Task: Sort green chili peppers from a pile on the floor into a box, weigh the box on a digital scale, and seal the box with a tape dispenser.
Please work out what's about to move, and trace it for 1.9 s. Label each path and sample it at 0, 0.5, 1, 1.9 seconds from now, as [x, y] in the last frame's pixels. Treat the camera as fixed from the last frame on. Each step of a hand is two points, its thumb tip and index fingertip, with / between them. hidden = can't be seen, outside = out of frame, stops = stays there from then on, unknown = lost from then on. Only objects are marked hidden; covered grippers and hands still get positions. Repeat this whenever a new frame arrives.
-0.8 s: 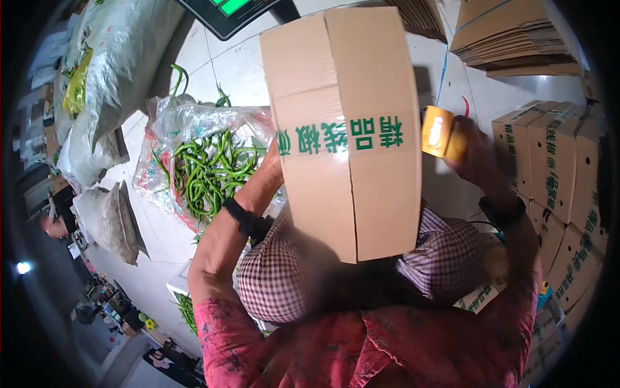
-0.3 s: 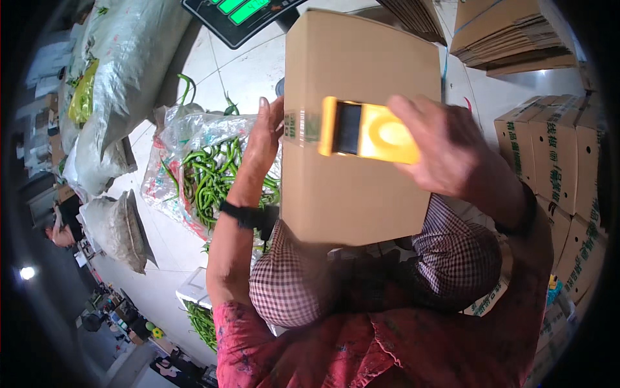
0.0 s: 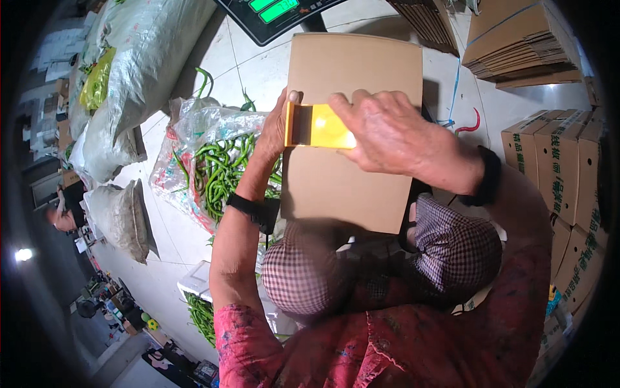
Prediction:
brown cardboard box: [353, 136] [353, 133] [388, 139] [345, 134]
yellow tape dispenser: [322, 126] [456, 152] [473, 164] [409, 141]
left hand: [291, 92]/[300, 87] [290, 95]/[290, 88] [314, 98]/[342, 108] [293, 86]/[296, 82]
right hand: [353, 146]/[348, 109] [463, 168]/[470, 135] [465, 179]/[473, 143] [427, 169]/[436, 127]

